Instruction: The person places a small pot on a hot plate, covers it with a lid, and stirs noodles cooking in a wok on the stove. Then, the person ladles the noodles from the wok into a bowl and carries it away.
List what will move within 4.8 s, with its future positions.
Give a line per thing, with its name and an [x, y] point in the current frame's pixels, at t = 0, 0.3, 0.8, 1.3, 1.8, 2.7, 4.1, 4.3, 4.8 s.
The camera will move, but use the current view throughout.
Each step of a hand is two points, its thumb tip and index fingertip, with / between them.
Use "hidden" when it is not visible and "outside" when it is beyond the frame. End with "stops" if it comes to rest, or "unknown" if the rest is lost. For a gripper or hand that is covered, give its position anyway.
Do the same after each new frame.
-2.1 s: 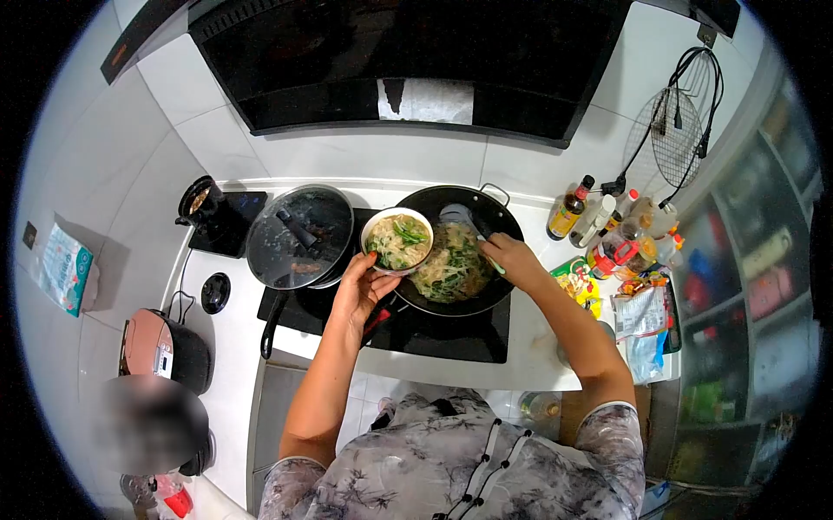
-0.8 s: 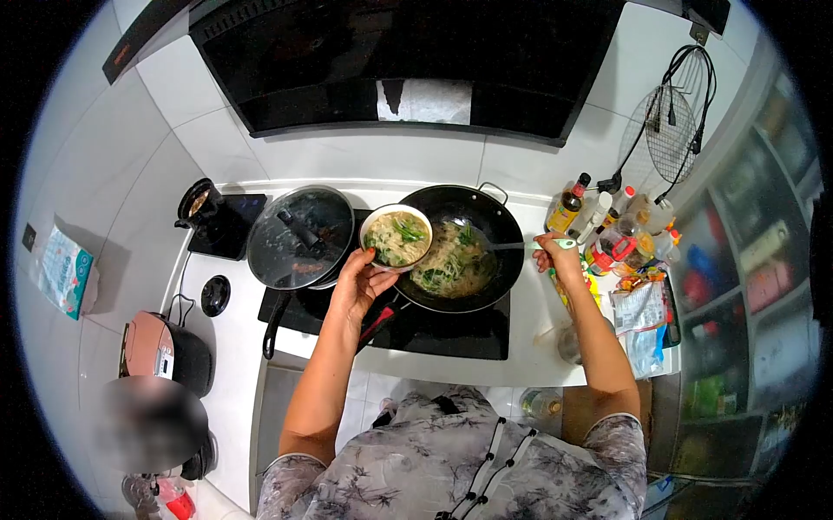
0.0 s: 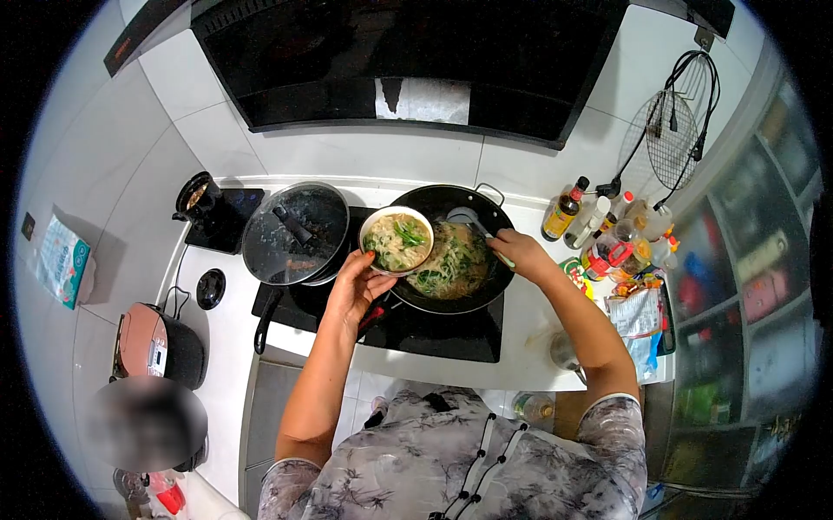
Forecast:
gray ladle with mint-green handle: [483, 234] [483, 247] [499, 268] [498, 264] [488, 268] [469, 265] [524, 208] [524, 189] [486, 194]
left hand: [370, 252]/[375, 249] [370, 254]/[376, 248] [367, 255]/[374, 251] [364, 254]/[369, 249] [367, 253]/[373, 248] [361, 254]/[365, 249] [369, 251]/[372, 248] [371, 252]/[374, 248] [387, 249]/[391, 245]
right hand: [505, 257]/[494, 242] [503, 262]/[490, 251] [516, 257]/[513, 262] [528, 251]/[522, 256] [510, 260]/[506, 263] [486, 249]/[484, 253] [569, 188]/[561, 195] [578, 168]/[567, 175] [538, 172]/[527, 180]

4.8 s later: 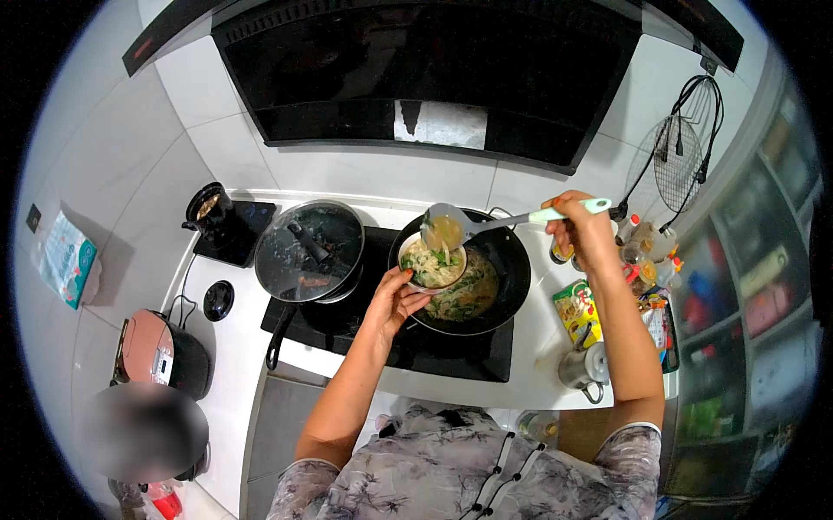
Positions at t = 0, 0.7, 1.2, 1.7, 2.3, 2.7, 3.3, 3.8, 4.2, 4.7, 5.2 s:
small white bowl: [432, 261] [427, 263] [411, 263] [418, 262] [415, 265] [408, 263] [403, 263] [418, 260] [418, 262] [416, 262] [408, 261]
gray ladle with mint-green handle: [510, 221] [514, 248] [471, 314] [515, 281] [503, 284] [492, 311] [473, 255] [506, 269] [509, 271] [528, 269] [539, 244]
left hand: [408, 270]/[410, 266] [402, 274]/[406, 268] [387, 274]/[389, 269] [392, 272]/[396, 268] [388, 276]/[392, 270] [382, 274]/[386, 270] [377, 275]/[379, 269] [391, 271]/[395, 266] [391, 272]/[395, 267] [390, 273]/[393, 268] [383, 274]/[386, 272]
right hand: [560, 201]/[548, 208] [556, 276]/[553, 266] [498, 329]/[487, 317] [534, 306]/[523, 292] [517, 293]/[518, 287] [509, 330]/[502, 319] [496, 279]/[479, 263] [531, 289]/[516, 277] [518, 278]/[518, 273] [563, 256]/[557, 260] [585, 232]/[578, 236]

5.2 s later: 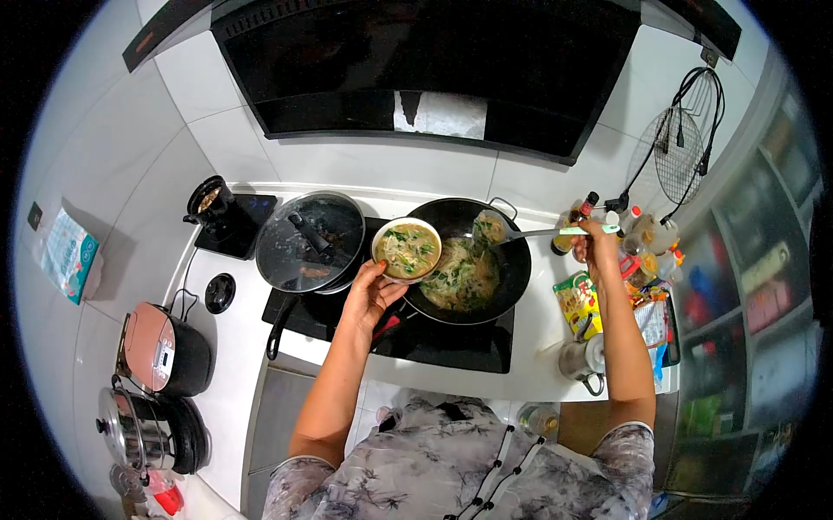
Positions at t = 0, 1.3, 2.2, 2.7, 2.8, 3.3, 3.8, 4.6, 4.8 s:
small white bowl: [406, 250] [448, 251] [416, 260] [336, 323] [320, 343] [243, 459] outside hidden hidden
gray ladle with mint-green handle: [538, 233] [513, 232] [521, 243] [484, 295] [480, 302] [444, 338] hidden hidden hidden
left hand: [382, 263]/[384, 260] [424, 263]/[422, 262] [391, 277]/[392, 270] [313, 352]/[316, 335] [299, 373]/[303, 354] [239, 483]/[240, 466] outside unknown
right hand: [584, 222]/[578, 225] [553, 231]/[545, 233] [547, 246]/[542, 245] [505, 319]/[497, 309] [504, 332]/[488, 321] [467, 350]/[441, 332] outside outside unknown

